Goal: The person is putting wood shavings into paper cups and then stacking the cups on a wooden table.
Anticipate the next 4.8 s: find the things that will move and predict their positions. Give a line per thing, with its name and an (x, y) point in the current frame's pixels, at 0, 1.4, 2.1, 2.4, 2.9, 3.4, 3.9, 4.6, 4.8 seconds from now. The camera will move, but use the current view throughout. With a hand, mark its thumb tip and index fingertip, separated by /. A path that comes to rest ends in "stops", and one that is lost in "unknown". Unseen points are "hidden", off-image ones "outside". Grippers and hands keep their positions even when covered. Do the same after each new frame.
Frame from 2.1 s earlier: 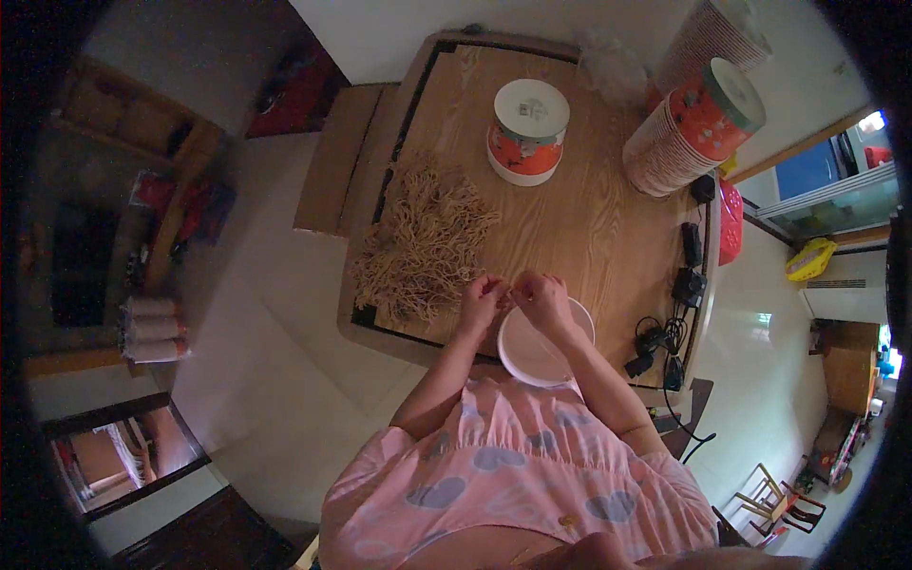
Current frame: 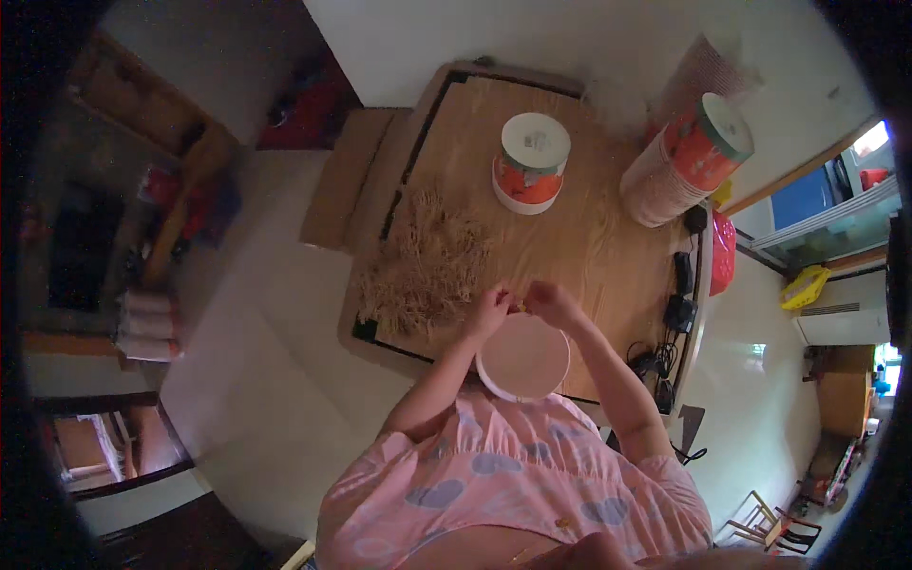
orange paper cup with green base: (523, 355) (524, 357) (522, 360) (522, 361) (544, 356) stops
tan twine handle: (519, 304) (526, 305) (521, 312) (522, 312) (535, 325) stops
left hand: (515, 295)/(511, 299) (526, 302)/(522, 301) (520, 299)/(516, 301) (522, 303)/(516, 306) (531, 318)/(528, 321) (534, 329)/(531, 327) (535, 325)/(534, 323) (529, 320)/(526, 321) (530, 320)/(526, 320)
right hand: (531, 301)/(531, 302) (532, 305)/(527, 312) (533, 316)/(533, 323) (530, 312)/(532, 322) (543, 330)/(546, 329) stops

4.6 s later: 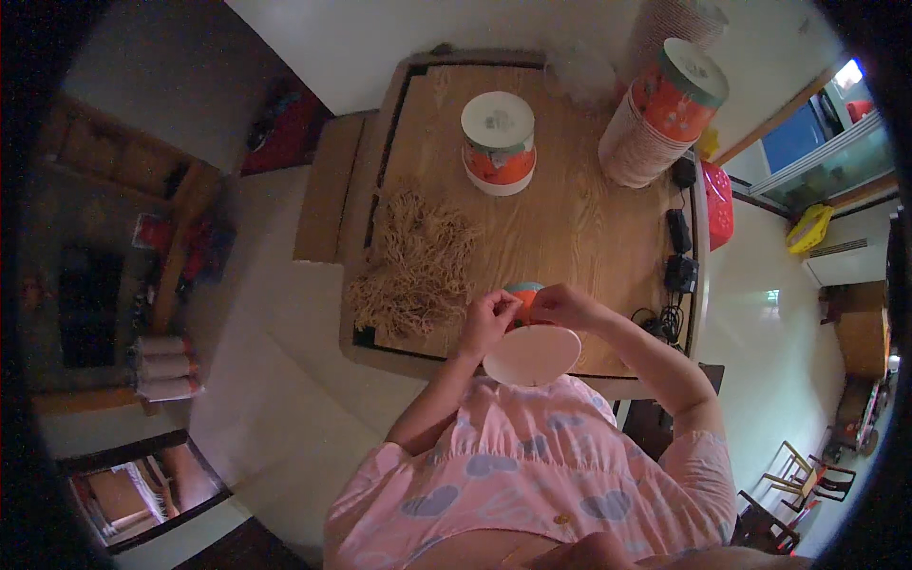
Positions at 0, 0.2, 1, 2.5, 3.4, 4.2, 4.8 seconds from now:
orange paper cup with green base: (532, 341) (532, 341) (535, 340) (533, 325) (580, 179) (729, 116) (725, 61)
tan twine handle: (524, 311) (523, 311) (524, 312) (495, 270) (535, 270) (707, 201) (731, 127)
left hand: (518, 304)/(515, 306) (519, 304)/(516, 305) (518, 308)/(514, 306) (485, 261)/(485, 264) (529, 298)/(534, 289) (706, 242)/(712, 226) (742, 149)/(745, 143)
right hand: (533, 314)/(536, 317) (528, 315)/(535, 318) (528, 318)/(537, 319) (549, 275)/(538, 278) (635, 188)/(636, 183) (789, 186)/(795, 190) (775, 83)/(778, 79)

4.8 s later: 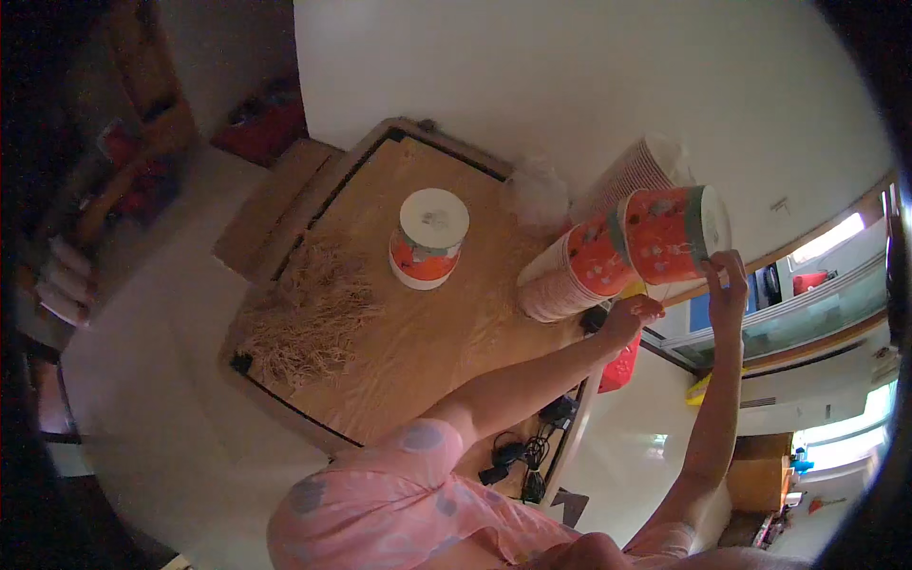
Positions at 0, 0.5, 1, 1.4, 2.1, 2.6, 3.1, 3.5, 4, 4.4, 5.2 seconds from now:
orange paper cup with green base: (673, 234) (650, 223) (641, 227) (634, 230) (626, 236) (624, 239) stops
tan twine handle: (651, 295) (637, 290) (627, 297) (621, 298) (615, 302) (606, 309) (605, 308) (601, 307) (594, 308) hidden hidden
left hand: (655, 316)/(659, 311) (636, 304)/(637, 303) (629, 311)/(631, 306) (623, 312)/(625, 307) (614, 314)/(619, 311) (603, 320)/(609, 319) (601, 320)/(606, 321) (593, 319)/(598, 318) (586, 314)/(590, 314) (544, 286)/(544, 281) (560, 263)/(560, 258)
right hand: (710, 267)/(715, 263) (694, 245)/(697, 239) unknown

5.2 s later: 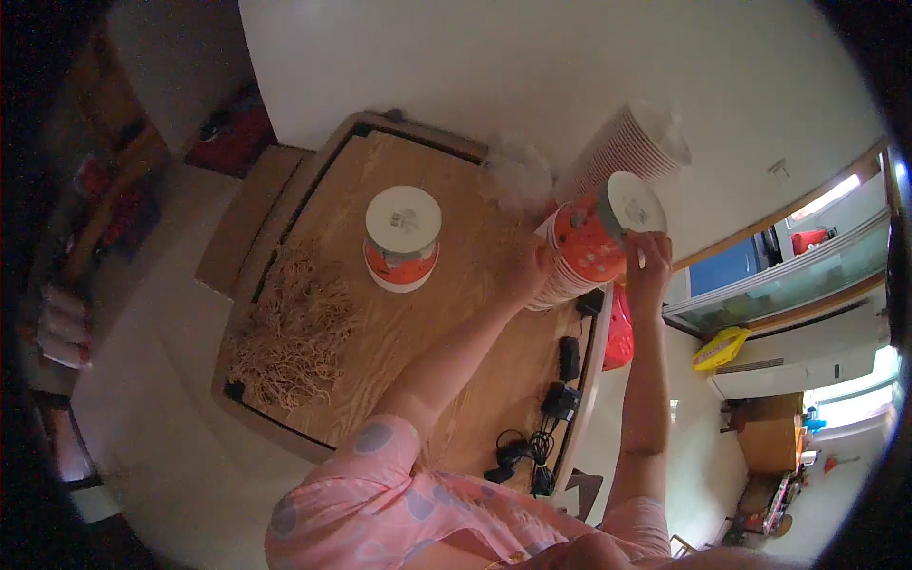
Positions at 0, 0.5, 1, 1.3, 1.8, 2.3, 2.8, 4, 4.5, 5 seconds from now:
orange paper cup with green base: (402, 234) (402, 234) (402, 234) (402, 234) (414, 241) (402, 245) (404, 241) (407, 224) (401, 335) (404, 377)
left hand: (545, 252)/(545, 247) (412, 377)/(412, 375) (308, 373)/(310, 370) (337, 315)/(339, 312) (363, 254)/(362, 251) (362, 254)/(361, 257) (365, 250)/(367, 256) (361, 221)/(364, 221) (288, 310)/(290, 309) (299, 367)/(298, 365)
right hand: (631, 243)/(632, 236) (625, 247)/(629, 241) (567, 251)/(569, 240) (464, 292)/(460, 290) (442, 279)/(445, 276) (438, 277)/(439, 276) (448, 267)/(443, 271) (473, 242)/(463, 246) (448, 383)/(447, 374) (439, 410)/(436, 408)

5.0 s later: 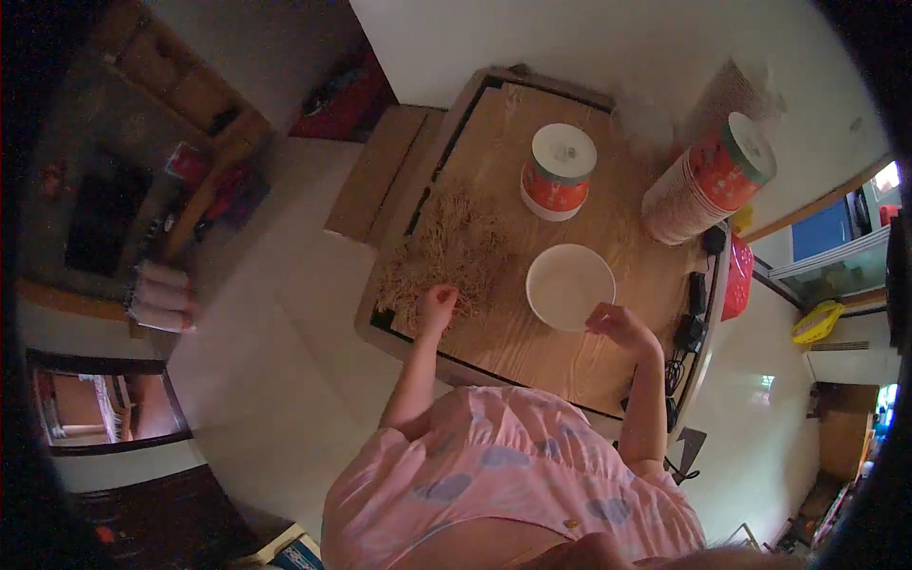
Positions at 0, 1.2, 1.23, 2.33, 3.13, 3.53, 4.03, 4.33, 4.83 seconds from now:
orange paper cup with green base: (570, 288) (569, 310) stops
tan twine handle: (455, 299) (485, 288) (482, 291) (489, 357) (522, 326) (539, 341) (530, 346) (528, 342) (533, 352)
left hand: (454, 291)/(452, 289) (490, 296)/(486, 294) (490, 305)/(487, 303) (513, 412)/(514, 400) (512, 329)/(508, 325) outside/(560, 561) outside outside outside
right hand: (594, 326)/(591, 324) (493, 267)/(480, 275) (485, 265)/(474, 274) (453, 285)/(455, 286) (534, 334)/(533, 330) (553, 345)/(550, 339) (546, 348)/(535, 343) (554, 345)/(537, 338) (546, 350)/(542, 346)

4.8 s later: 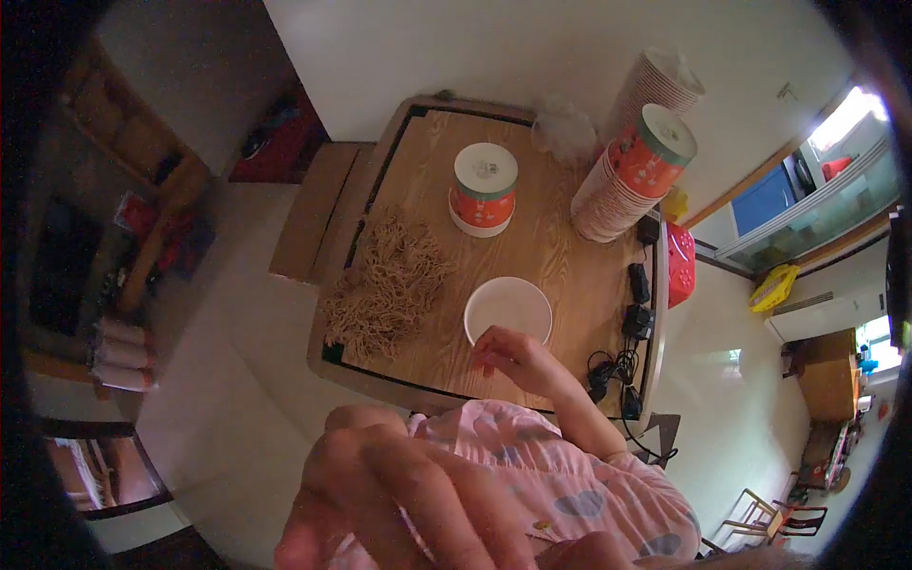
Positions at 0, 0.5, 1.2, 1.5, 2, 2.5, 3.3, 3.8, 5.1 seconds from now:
tan twine handle: (475, 359) (473, 359) (471, 368) (470, 373) (470, 370) (466, 369) (468, 366) hidden (488, 324)
left hand: (261, 558)/outside outside (348, 480)/(463, 556) (304, 494)/(302, 528) (610, 512)/(621, 512) (600, 491)/(609, 463) (529, 476)/(517, 445) (489, 358)/(480, 365) (482, 319)/(483, 323)
right hand: (487, 355)/(482, 353) (484, 360)/(481, 356) (483, 376)/(478, 370) (479, 371)/(476, 368) (477, 372)/(473, 366) (478, 370)/(474, 364) (480, 364)/(476, 362) (631, 390)/(625, 396) (491, 328)/(491, 332)

